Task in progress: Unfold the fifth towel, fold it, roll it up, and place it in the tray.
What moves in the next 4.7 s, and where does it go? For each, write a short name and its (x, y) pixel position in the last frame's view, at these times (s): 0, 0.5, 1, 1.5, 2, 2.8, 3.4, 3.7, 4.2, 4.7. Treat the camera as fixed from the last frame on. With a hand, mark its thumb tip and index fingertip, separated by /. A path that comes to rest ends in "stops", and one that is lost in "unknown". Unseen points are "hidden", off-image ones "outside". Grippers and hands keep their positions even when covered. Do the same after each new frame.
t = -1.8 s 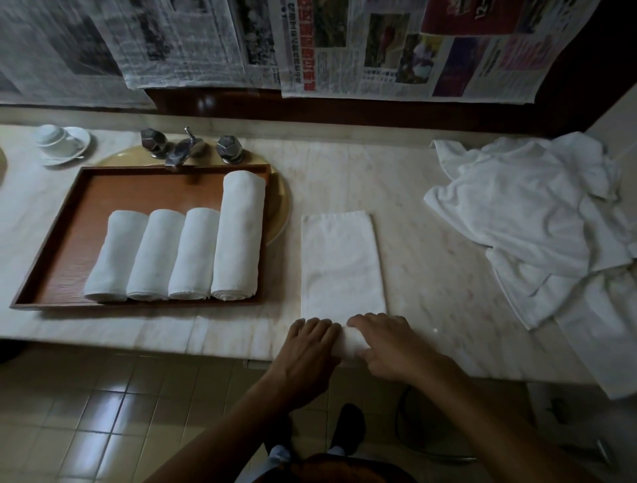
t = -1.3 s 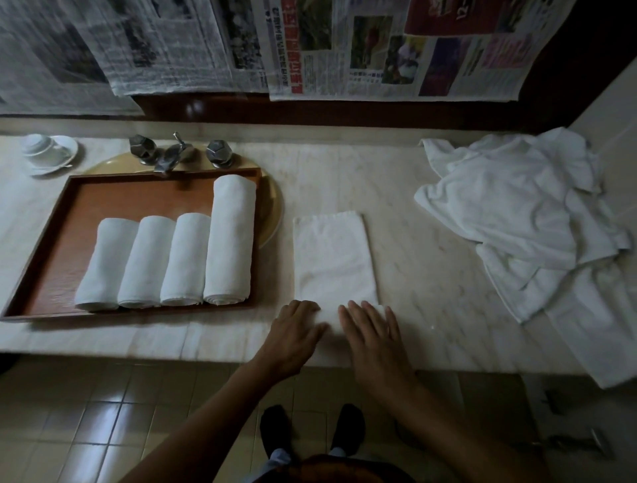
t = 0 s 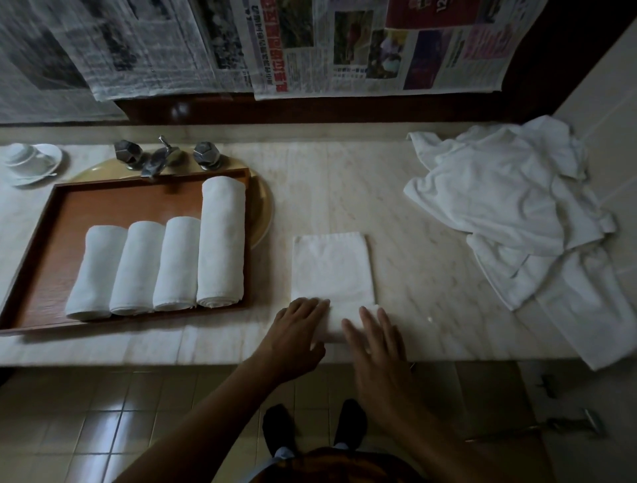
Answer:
white hand towel: (333, 291) (331, 277) (332, 317) (328, 311) (321, 304) (317, 286) (275, 292) (195, 276) outside outside
left hand: (325, 342)/(325, 297) (313, 323)/(323, 276) (327, 352)/(323, 313) (314, 310)/(312, 312) (314, 351)/(311, 312) (295, 282)/(292, 291) (242, 279)/(239, 271) (165, 267)/(171, 260) outside outside
right hand: (363, 371)/(348, 323) (353, 329)/(347, 278) (350, 355)/(346, 313) (342, 362)/(332, 322) (332, 331)/(316, 293) (336, 307)/(311, 264) (305, 272)/(305, 274) (232, 245)/(243, 237) (27, 206)/(60, 213) (20, 178)/(47, 196)

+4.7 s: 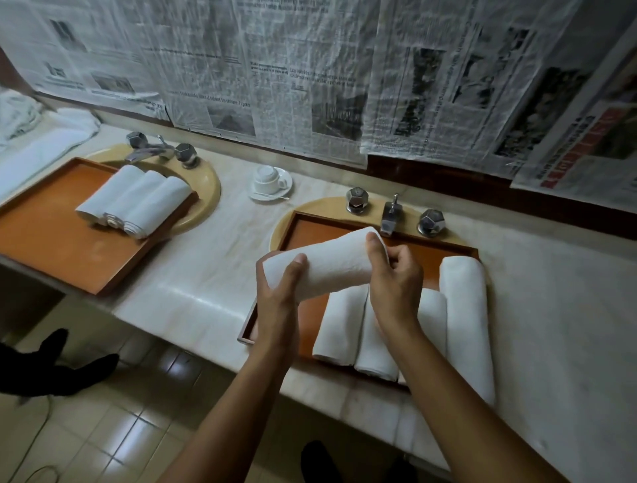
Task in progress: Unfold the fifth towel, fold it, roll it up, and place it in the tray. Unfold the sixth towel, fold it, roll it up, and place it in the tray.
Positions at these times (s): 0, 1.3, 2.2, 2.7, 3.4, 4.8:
white hand towel: (326, 265) (307, 305) (308, 308) (298, 298) stops
white hand towel with label: outside outside outside outside outside (537, 346)
left hand: (302, 258)/(288, 251) (292, 299)/(289, 290) (314, 316)/(308, 283) (377, 306)/(369, 283) outside outside
right hand: (374, 236)/(375, 253) (346, 270)/(351, 263) (454, 349)/(478, 322) (513, 361)/(526, 341) outside outside

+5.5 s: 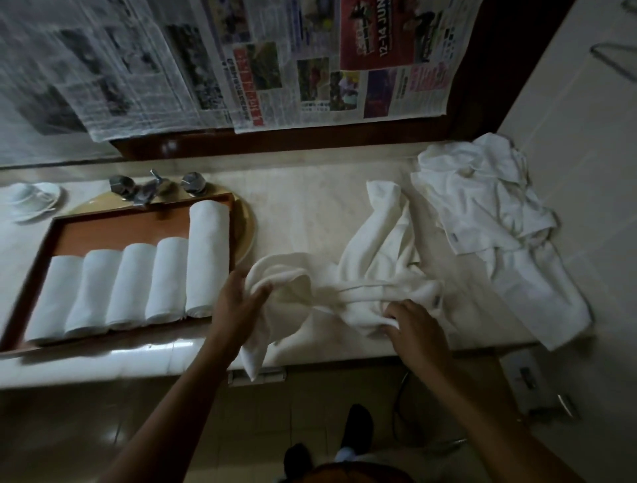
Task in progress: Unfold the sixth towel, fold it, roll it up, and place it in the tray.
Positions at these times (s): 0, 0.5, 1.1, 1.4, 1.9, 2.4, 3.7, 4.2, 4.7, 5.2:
white hand towel with label: (299, 297) (315, 303) (274, 254) (289, 252) (310, 267) (301, 354) (336, 314) (322, 310) (289, 330) (324, 352)
crumpled white towel: (386, 257) (384, 264) (381, 270) (439, 240) (481, 209) stops
left hand: (271, 280)/(260, 270) (330, 301)/(321, 273) (289, 228)/(285, 219) (314, 222)/(308, 217) (331, 231)/(328, 222) (284, 325)/(289, 343) (267, 292)/(255, 269) (307, 268)/(315, 271) (253, 286)/(262, 284) (233, 320)/(234, 338)
right hand: (386, 330)/(386, 322) (308, 277)/(302, 274) (378, 263)/(380, 254) (467, 192)/(461, 181) (412, 238)/(416, 203) (337, 301)/(338, 289) (398, 265)/(402, 265) (342, 302)/(337, 254) (328, 312)/(334, 319) (371, 368)/(390, 362)

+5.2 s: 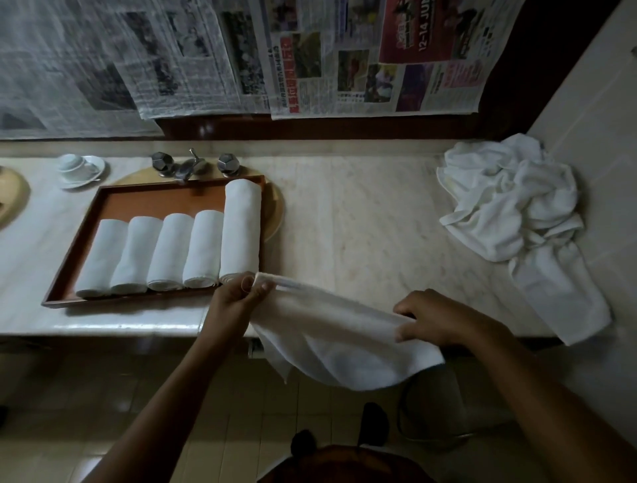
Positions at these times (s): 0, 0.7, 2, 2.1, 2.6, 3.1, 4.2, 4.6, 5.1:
white hand towel with label: (338, 337) (366, 310) (361, 238) (361, 234) (362, 239) (362, 241) stops
left hand: (270, 281)/(269, 299) (297, 264)/(292, 271) (315, 157)/(305, 154) (341, 163)/(335, 156) (330, 175)/(322, 159) (332, 193)/(325, 178) (342, 287)/(332, 261) (337, 298)/(328, 271) (361, 277)/(354, 258)
right hand: (394, 339)/(413, 334) (436, 266)/(436, 264) (395, 159)/(409, 151) (374, 165)/(387, 149) (379, 171)/(387, 157) (385, 198)/(393, 182) (391, 277)/(400, 254) (392, 288)/(402, 265) (404, 258)/(411, 245)

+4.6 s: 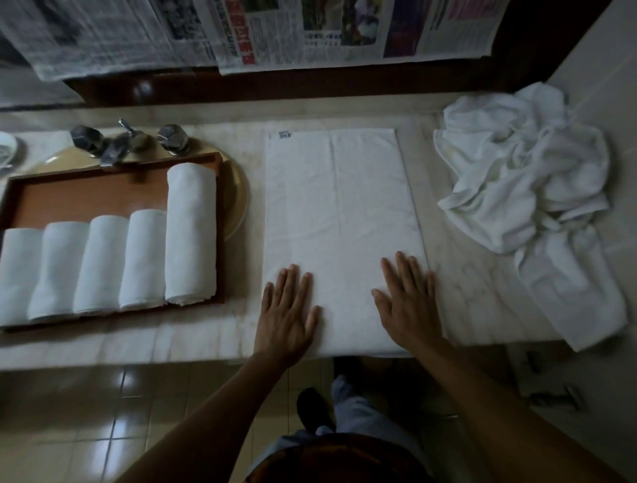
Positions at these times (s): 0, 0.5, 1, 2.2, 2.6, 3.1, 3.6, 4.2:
white hand towel with label: (341, 239) (344, 239) (344, 239) (334, 243) (324, 245) (320, 248) (319, 251) (319, 246)
left hand: (314, 308)/(304, 275) (342, 284)/(334, 258) (421, 238)/(405, 217) (350, 208)/(348, 217) (297, 232)/(296, 242) (277, 240)/(276, 246) (273, 239)/(270, 243) (289, 242)/(289, 248)
right hand: (379, 292)/(390, 262) (393, 253)/(401, 235) (407, 139)/(408, 130) (334, 97)/(331, 97) (281, 126)/(280, 130) (278, 136)/(283, 137) (279, 136)/(286, 135) (284, 174)/(280, 157)

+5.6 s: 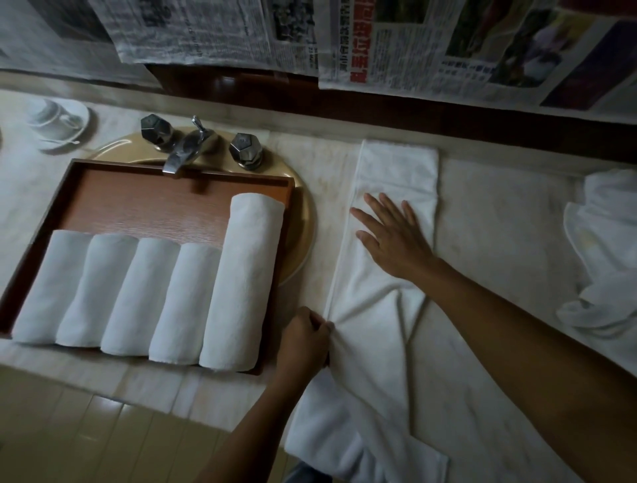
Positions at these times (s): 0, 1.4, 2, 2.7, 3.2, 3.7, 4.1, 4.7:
white hand towel with label: (376, 304) (374, 317) (382, 326) (380, 337) (375, 329) (378, 331) stops
left hand: (328, 320)/(321, 326) (331, 360)/(317, 366) (335, 409)/(314, 412) (310, 427)/(315, 435) (300, 425)/(300, 428) (313, 429)/(302, 435) (323, 387)/(313, 397) (315, 402)/(330, 383)
right hand: (362, 232)/(356, 210) (382, 392)/(402, 395) outside/(413, 463) (399, 459)/(413, 453) (406, 440)/(413, 433) (407, 448)/(421, 434) (415, 410)/(419, 415) (413, 423)/(425, 423)

